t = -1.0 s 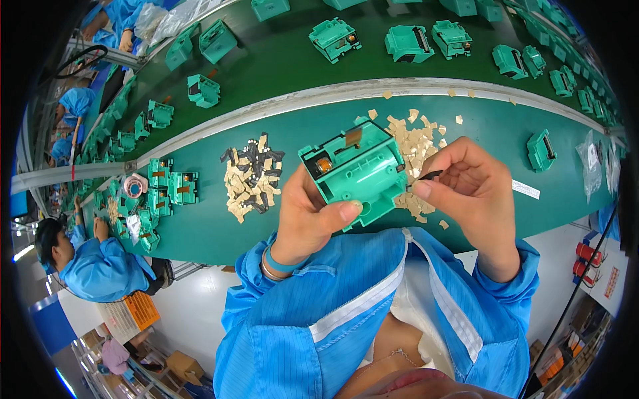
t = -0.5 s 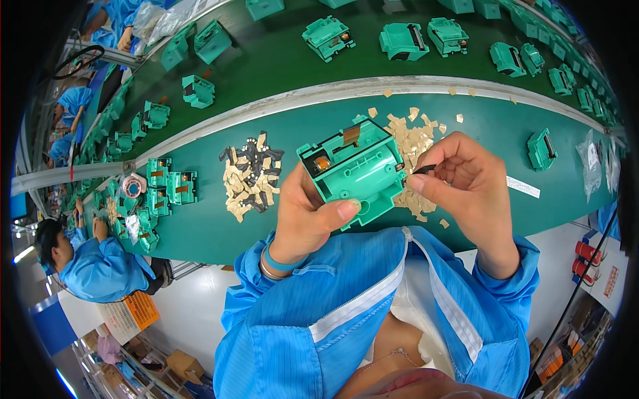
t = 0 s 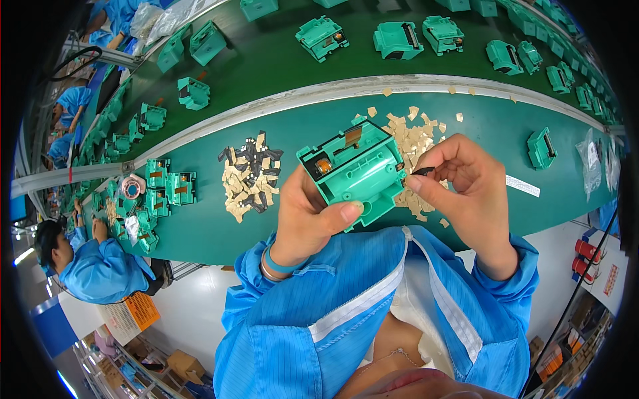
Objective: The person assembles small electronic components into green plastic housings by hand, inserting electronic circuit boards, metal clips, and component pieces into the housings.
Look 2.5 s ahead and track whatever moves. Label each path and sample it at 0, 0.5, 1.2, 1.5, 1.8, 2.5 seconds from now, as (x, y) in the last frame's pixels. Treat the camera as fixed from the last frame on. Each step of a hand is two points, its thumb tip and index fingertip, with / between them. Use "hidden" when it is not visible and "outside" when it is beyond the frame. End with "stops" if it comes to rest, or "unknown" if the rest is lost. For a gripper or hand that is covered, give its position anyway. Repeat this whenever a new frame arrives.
green plastic housing with ribbon cable: (354, 175) (346, 186) (331, 176) stops
small black adhesive strip: (423, 172) (406, 175) (382, 180) (370, 199) (366, 203) (364, 204)
left hand: (358, 207)/(349, 149) (339, 221)/(334, 158) (308, 205)/(326, 155) (303, 208)/(334, 159) (299, 212)/(331, 160) (298, 214)/(327, 154)
right hand: (412, 182)/(425, 166) (411, 180)/(430, 117) (389, 172)/(398, 167) (378, 186)/(383, 182) (375, 190)/(385, 184) (370, 184)/(388, 158)

